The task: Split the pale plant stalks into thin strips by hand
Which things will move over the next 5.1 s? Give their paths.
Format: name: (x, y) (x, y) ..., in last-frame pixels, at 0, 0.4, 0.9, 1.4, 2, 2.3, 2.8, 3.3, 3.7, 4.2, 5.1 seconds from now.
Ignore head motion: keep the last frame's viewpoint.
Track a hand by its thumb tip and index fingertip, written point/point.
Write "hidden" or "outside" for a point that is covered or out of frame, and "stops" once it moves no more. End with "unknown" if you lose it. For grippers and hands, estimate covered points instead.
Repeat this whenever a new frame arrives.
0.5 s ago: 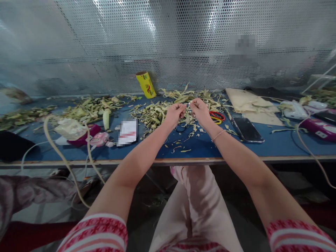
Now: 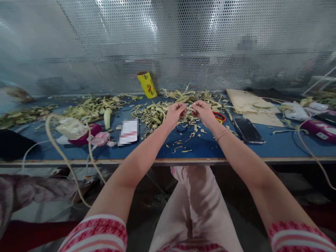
right hand: (190, 104)/(194, 107) (189, 108)/(191, 103) (191, 110)/(190, 111) (192, 110)/(192, 110) (193, 105)/(190, 106) (192, 108)/(187, 106) (194, 108)/(193, 110) (194, 109)/(194, 110) (191, 109)/(189, 112) (190, 109)/(189, 111) (189, 112)/(190, 114)

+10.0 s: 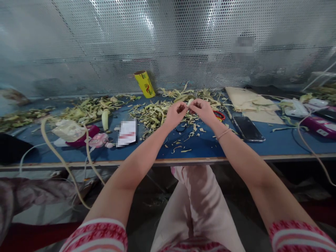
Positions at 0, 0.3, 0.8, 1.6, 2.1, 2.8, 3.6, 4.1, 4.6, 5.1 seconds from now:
left hand: (189, 108)/(187, 109) (186, 107)/(185, 108) (187, 108)/(185, 110) (190, 109)/(189, 110) (190, 108)/(189, 108) (188, 106)/(187, 108) (184, 103)/(183, 105) (185, 102)/(186, 104) (190, 108)/(186, 107) (188, 108)/(187, 108)
right hand: (188, 105)/(191, 108) (191, 105)/(191, 103) (191, 104)/(189, 104) (187, 106)/(187, 104) (188, 106)/(191, 106) (187, 107)/(188, 107) (189, 105)/(191, 105) (188, 111)/(190, 110) stops

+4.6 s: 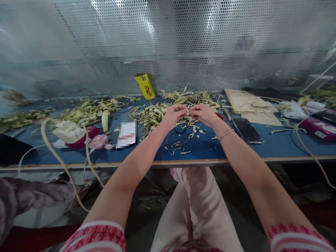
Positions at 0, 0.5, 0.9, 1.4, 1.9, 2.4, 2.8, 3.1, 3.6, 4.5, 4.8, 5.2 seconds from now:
left hand: (189, 110)/(186, 109) (188, 110)/(186, 110) (188, 111)/(188, 110) (191, 113)/(189, 111) (192, 116)/(191, 115) (193, 116)/(188, 117) (192, 115)/(193, 114) (194, 115)/(195, 112) (192, 113)/(193, 113) stops
right hand: (186, 115)/(189, 113) (187, 114)/(189, 114) (188, 112)/(189, 112) (189, 113)/(190, 112) (192, 117)/(191, 115) (191, 121)/(190, 118) (191, 120)/(190, 117) (192, 119)/(191, 116) (193, 115)/(193, 113) stops

